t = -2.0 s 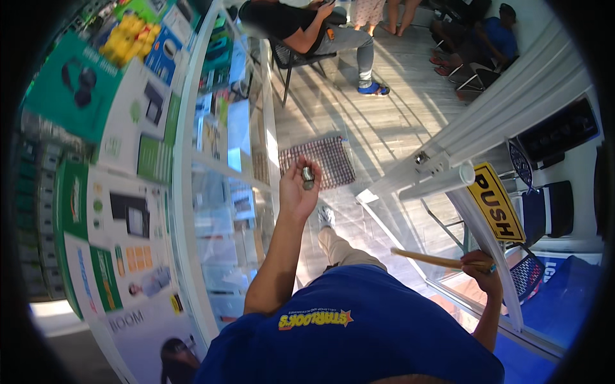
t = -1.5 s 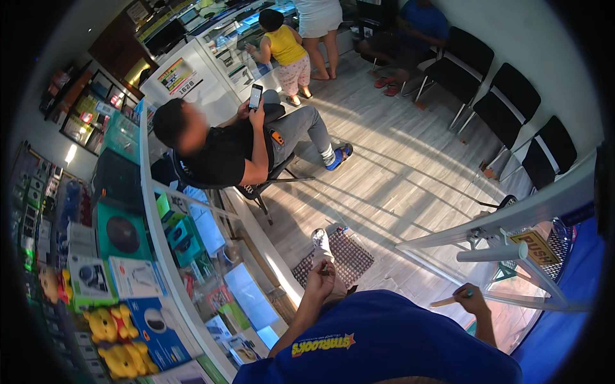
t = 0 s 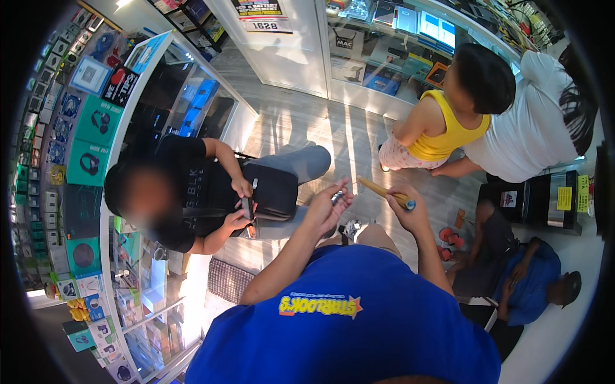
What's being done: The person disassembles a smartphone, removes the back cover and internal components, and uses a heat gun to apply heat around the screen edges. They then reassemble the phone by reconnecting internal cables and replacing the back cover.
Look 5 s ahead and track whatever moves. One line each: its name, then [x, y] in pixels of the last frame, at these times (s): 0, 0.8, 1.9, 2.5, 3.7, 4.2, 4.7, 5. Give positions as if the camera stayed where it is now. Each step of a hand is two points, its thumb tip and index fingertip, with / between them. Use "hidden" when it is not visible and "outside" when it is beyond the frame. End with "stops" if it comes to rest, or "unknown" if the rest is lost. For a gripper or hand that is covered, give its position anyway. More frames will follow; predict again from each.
wooden stick: [384, 193] [328, 53] [208, 17] [163, 42] [104, 138] [99, 161] stops
small metal padlock: [338, 197] [286, 90] hidden [64, 121] hidden hidden hidden hidden
left hand: [338, 183]/[347, 180] [273, 85]/[281, 82] [132, 24]/[134, 19] [60, 124]/[62, 120] [85, 169]/[89, 169] [86, 167]/[89, 165] [86, 156]/[89, 157] [90, 156]/[93, 158]
right hand: [389, 198]/[392, 193] [333, 49]/[332, 47] [206, 23]/[211, 23] [159, 43]/[162, 43] [100, 142]/[103, 143] [97, 163]/[100, 164] stops

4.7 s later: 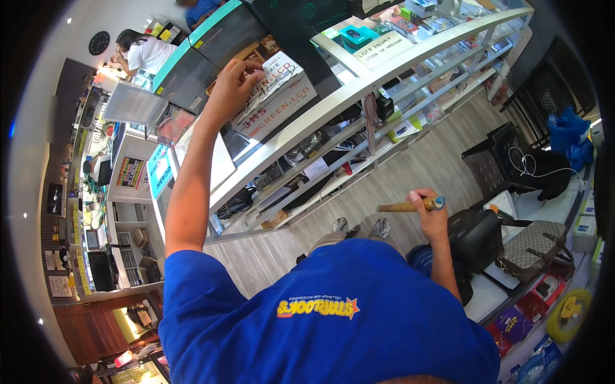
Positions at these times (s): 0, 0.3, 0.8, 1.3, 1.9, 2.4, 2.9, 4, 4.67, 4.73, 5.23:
wooden stick: [408, 206] [409, 203] [415, 209] [395, 261] [389, 264] [378, 252] [277, 256] [280, 356] hidden hidden hidden
white LCD screen box: [276, 96] [276, 96] [270, 107] [334, 234] [311, 215] [317, 206] hidden hidden hidden hidden hidden
left hand: [261, 74]/[258, 70] [259, 74]/[256, 69] [256, 125]/[239, 79] [318, 248]/[320, 216] [313, 212]/[310, 219] [312, 241]/[310, 240] [284, 262]/[285, 250] [279, 347]/[280, 351] [197, 283]/[203, 282] [183, 281]/[189, 280] [76, 258]/[73, 254]
right hand: [412, 195]/[412, 196] [410, 194]/[410, 193] [418, 200]/[418, 197] [407, 257]/[406, 256] [405, 285]/[405, 277] [377, 260]/[381, 259] [257, 265]/[260, 256] [232, 278]/[235, 271] [177, 239]/[183, 236] [153, 221]/[159, 219] [85, 236]/[81, 236]

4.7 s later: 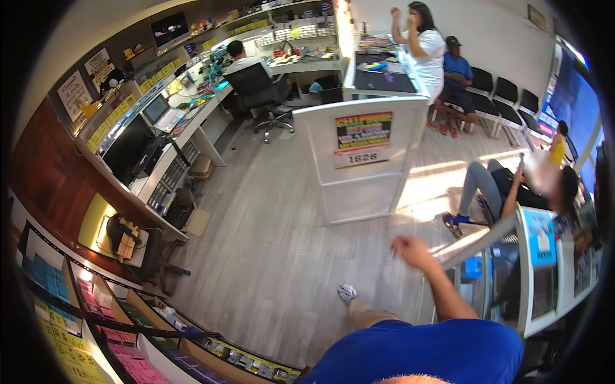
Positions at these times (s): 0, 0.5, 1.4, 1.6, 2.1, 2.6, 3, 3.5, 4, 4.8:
left hand: [296, 327]/[300, 327] [141, 97]/[144, 81] [229, 36]/[233, 28] [269, 47]/[272, 48] [357, 45]/[360, 45] [375, 50]/[377, 52] [375, 42]/[379, 46] [377, 41]/[383, 47] [376, 33]/[385, 43] [375, 33]/[385, 42]
right hand: [393, 244]/[394, 245] [249, 94]/[231, 79] [284, 12]/[286, 9] [365, 44]/[373, 48] [380, 69]/[384, 72] [373, 52]/[376, 53] [378, 58]/[380, 59] [389, 63]/[391, 65] [391, 56]/[393, 58] [395, 42]/[397, 45]

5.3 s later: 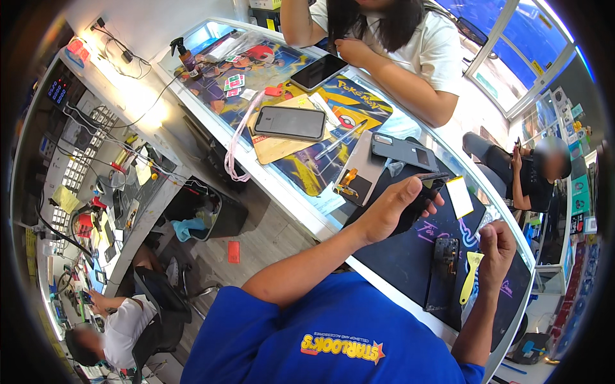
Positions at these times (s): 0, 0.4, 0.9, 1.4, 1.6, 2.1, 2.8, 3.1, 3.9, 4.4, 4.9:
black smartphone: [421, 200] [430, 191] [426, 196] [410, 198] [415, 202] [424, 210] [434, 207] [440, 208] [446, 209] [441, 208] [448, 209]
thin metal pry tool: [481, 233] [461, 213] [457, 198] [456, 201] [459, 191] [464, 193] [472, 192] [475, 194] [473, 197] [472, 198] [479, 200]
left hand: [415, 176]/[442, 186] [423, 186]/[443, 179] [432, 199]/[450, 180] [386, 159]/[431, 167] [389, 162]/[434, 170] [386, 153]/[443, 177] [390, 150]/[448, 174] [389, 152]/[455, 175] [423, 175]/[451, 187] [413, 168]/[452, 187] [416, 161]/[459, 190]
right hand: [486, 227]/[482, 235] [466, 212]/[463, 209] [465, 205]/[462, 207] [455, 208]/[452, 204] [454, 203]/[451, 192] [460, 207]/[454, 192] [469, 213]/[467, 190] [471, 216]/[470, 192] [469, 224]/[472, 197] [471, 222]/[470, 194] [477, 219]/[477, 197]

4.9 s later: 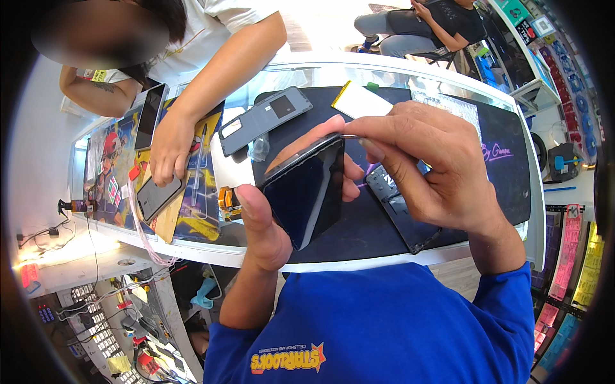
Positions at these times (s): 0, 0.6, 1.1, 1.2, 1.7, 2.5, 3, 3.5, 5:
black smartphone: [305, 192] [307, 191] [311, 186] [311, 186] [315, 187] [311, 205] [310, 239] [307, 245] [291, 249]
thin metal pry tool: [350, 136] [353, 136] [352, 135] [352, 135] [352, 142] [354, 200] [338, 230] [383, 233] [309, 205]
left hand: [195, 199]/[333, 123] [194, 197]/[331, 120] [205, 220]/[327, 120] [206, 218]/[327, 120] [221, 205]/[333, 124] [263, 227]/[307, 155] [336, 217]/[317, 235] [330, 239]/[303, 260] [332, 261]/[292, 297]
right hand: [382, 146]/[350, 127] [384, 150]/[350, 127] [378, 151]/[348, 129] [378, 152]/[350, 130] [387, 161]/[360, 136] [367, 213]/[370, 200] [359, 241]/[360, 230] [393, 243]/[391, 230] [323, 234]/[341, 233]

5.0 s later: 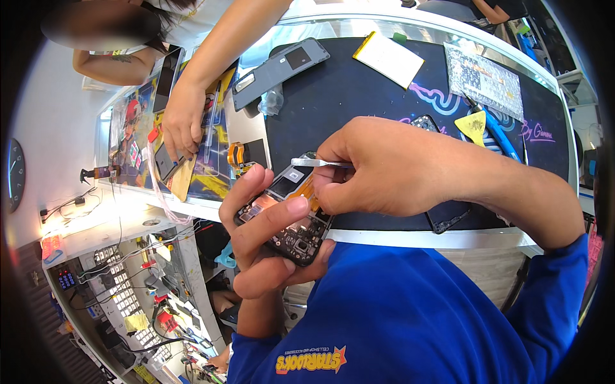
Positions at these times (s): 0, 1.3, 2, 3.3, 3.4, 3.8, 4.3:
black smartphone: [291, 211] [289, 193] [287, 194] [284, 191] [283, 192] [280, 192] hidden
thin metal pry tool: [317, 162] [351, 124] [334, 139] [342, 154] [340, 154] [339, 152] [337, 158]
left hand: [339, 230]/[282, 267] [332, 228]/[265, 251] [326, 226]/[262, 246] [323, 223]/[261, 244] [325, 224]/[260, 245] [323, 225]/[255, 243] unknown
right hand: [331, 197]/[353, 198] [347, 137]/[353, 147] [330, 175]/[342, 167] [339, 183]/[347, 174] [341, 182]/[347, 172] [340, 177]/[337, 166] [335, 174]/[331, 160]

